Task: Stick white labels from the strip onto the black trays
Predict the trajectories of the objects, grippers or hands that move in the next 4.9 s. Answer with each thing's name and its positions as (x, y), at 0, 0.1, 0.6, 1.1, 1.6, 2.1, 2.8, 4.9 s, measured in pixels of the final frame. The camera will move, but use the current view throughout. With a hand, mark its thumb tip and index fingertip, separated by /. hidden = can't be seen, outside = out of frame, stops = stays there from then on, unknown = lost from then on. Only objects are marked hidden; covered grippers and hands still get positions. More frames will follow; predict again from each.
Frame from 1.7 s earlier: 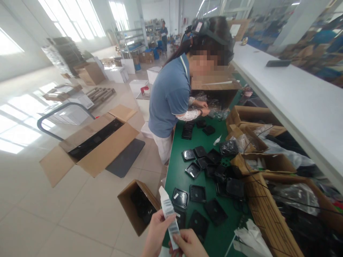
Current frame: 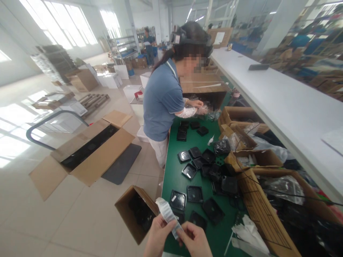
white label backing strip: (170, 217) (169, 215) (168, 215) (168, 216) (169, 216) (168, 216) (163, 214) hidden
small white label: hidden hidden hidden hidden hidden hidden (174, 217) (193, 189)
left hand: (178, 220)/(177, 221) (178, 219)/(177, 221) (175, 219)/(175, 216) (175, 219)/(176, 217) (175, 218)/(174, 214) (178, 225)/(177, 222) (164, 213)/(165, 214) unknown
right hand: (176, 228)/(178, 239) (176, 226)/(177, 239) (174, 229)/(178, 236) (175, 227)/(179, 235) (176, 228)/(179, 235) (177, 228)/(180, 235) (177, 230)/(177, 222) (187, 194)/(186, 197)

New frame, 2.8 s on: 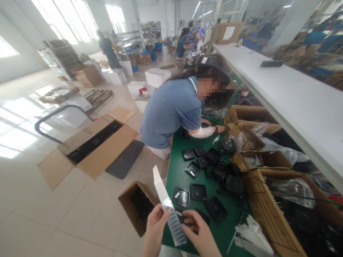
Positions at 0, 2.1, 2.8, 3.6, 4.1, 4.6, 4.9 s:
white label backing strip: (169, 209) hidden (183, 208) (178, 210) (176, 212) (169, 211) (162, 213)
small white label: (179, 213) (197, 187) stops
right hand: (183, 225)/(182, 218) (191, 191)/(191, 194) (190, 211)/(190, 217) (216, 201)/(215, 202) (191, 210)/(189, 210) (179, 213)/(181, 220) (207, 216)/(207, 221)

